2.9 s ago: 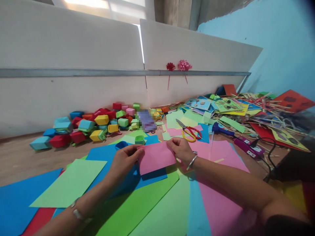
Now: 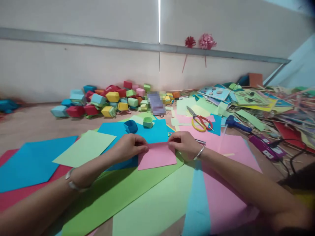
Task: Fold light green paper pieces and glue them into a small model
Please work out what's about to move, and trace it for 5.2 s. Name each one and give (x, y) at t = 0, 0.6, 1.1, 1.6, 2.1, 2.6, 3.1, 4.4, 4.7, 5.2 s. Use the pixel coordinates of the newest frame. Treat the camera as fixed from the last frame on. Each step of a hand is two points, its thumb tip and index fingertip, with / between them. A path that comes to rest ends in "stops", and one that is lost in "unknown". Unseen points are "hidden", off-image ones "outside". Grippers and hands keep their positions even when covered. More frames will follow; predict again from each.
small pink paper sheet: (157, 156) (157, 160) (159, 160) (159, 160) (161, 159) (161, 159) (164, 158) (155, 143) (151, 150) (150, 152)
left hand: (149, 148)/(145, 152) (143, 149)/(145, 155) (143, 154)/(144, 159) (145, 154)/(147, 158) (145, 159)/(145, 163) (154, 161)/(152, 161) (145, 158)/(146, 162) (149, 139)/(148, 132) (150, 143)/(148, 135) (149, 141)/(146, 134)
right hand: (169, 143)/(168, 145) (169, 145)/(172, 150) (168, 151)/(174, 154) (167, 152)/(173, 155) (175, 154)/(176, 157) (164, 154)/(168, 155) (174, 155)/(175, 153) (164, 146)/(169, 145) (156, 153)/(163, 150) (147, 149)/(149, 134)

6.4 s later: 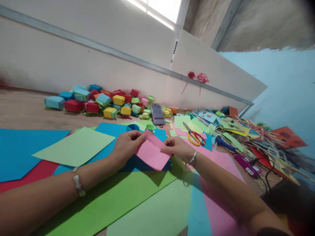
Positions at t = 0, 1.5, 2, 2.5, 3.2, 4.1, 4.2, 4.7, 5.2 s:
small pink paper sheet: (153, 151) (138, 178) (147, 179) (149, 172) (148, 171) (176, 172) (192, 178) (199, 188) (199, 188)
small light green paper sheet: hidden hidden hidden hidden hidden (206, 109) (212, 123) (174, 138) (154, 135)
left hand: (150, 135)/(145, 140) (160, 151)/(148, 160) (160, 149)/(150, 158) (157, 142)/(146, 152) (154, 157)/(155, 149) (184, 161)/(184, 158) (199, 155)/(193, 153) unknown
right hand: (159, 151)/(164, 150) (150, 159)/(156, 158) (157, 157)/(161, 155) (159, 152)/(162, 153) (188, 116)/(189, 114) (215, 103)/(221, 98) (215, 112)/(216, 106) (175, 118)/(176, 115) (169, 126)/(167, 132)

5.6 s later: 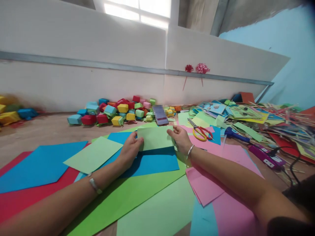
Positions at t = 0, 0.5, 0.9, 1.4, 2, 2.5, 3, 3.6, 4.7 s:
small light green paper sheet: (155, 138) (156, 138) (157, 139) (158, 142) (156, 146) (154, 144) (154, 159) (149, 167) (156, 163)
left hand: (146, 137)/(145, 134) (145, 135)/(141, 141) (145, 136)/(141, 142) (145, 136)/(143, 140) (147, 139)/(145, 140) (144, 137)/(142, 139) (153, 147)/(155, 148) (153, 147)/(153, 153) (149, 164)/(153, 164)
right hand: (166, 129)/(169, 129) (169, 127)/(174, 133) (170, 128)/(174, 133) (169, 129)/(171, 132) (165, 133)/(167, 135) (165, 136)/(171, 139) (160, 149)/(164, 152) (155, 162)/(164, 165) (163, 159)/(165, 161)

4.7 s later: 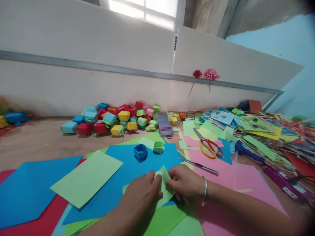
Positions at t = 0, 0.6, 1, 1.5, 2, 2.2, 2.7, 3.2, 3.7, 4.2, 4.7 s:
small pink paper sheet: (219, 222) (219, 222) (219, 222) (219, 222) (229, 229) (232, 199) (234, 182) stops
small light green paper sheet: (160, 188) (160, 193) (160, 191) (159, 191) (155, 191) (155, 191) (154, 200) (155, 199) (156, 212) (158, 218) (159, 196)
left hand: (153, 189)/(156, 187) (154, 194)/(162, 176) (155, 193)/(163, 172) (158, 190)/(163, 171) (150, 171)/(155, 167) (155, 179)/(153, 166) (150, 173)/(158, 167) (152, 179)/(153, 174) (152, 188)/(152, 190) (155, 198)/(155, 190) (147, 180)/(147, 188)
right hand: (169, 184)/(171, 187) (174, 182)/(166, 170) (177, 192)/(167, 180) (194, 198)/(194, 203) (220, 204)/(207, 191) (230, 181)/(220, 175) (175, 193)/(175, 193) (176, 202)/(179, 202) (174, 185)/(170, 178) (177, 188)/(174, 188) (180, 173)/(180, 177)

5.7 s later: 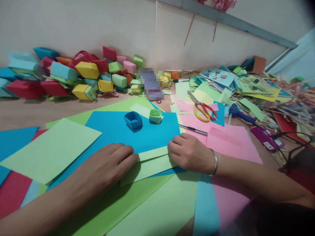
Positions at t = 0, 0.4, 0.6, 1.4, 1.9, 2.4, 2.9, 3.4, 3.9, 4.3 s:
small light green paper sheet: (149, 165) (149, 165) (149, 165) (151, 165) (150, 165) (155, 161) (150, 163) (152, 162) (158, 160) (158, 160)
right hand: (170, 149)/(176, 157) (171, 151)/(175, 158) (170, 153)/(175, 160) (169, 143)/(174, 150) (168, 150)/(175, 158) (171, 155)/(171, 160) (172, 156)/(172, 160) (172, 155)/(174, 160) (179, 150)/(182, 157) (172, 153)/(169, 146)

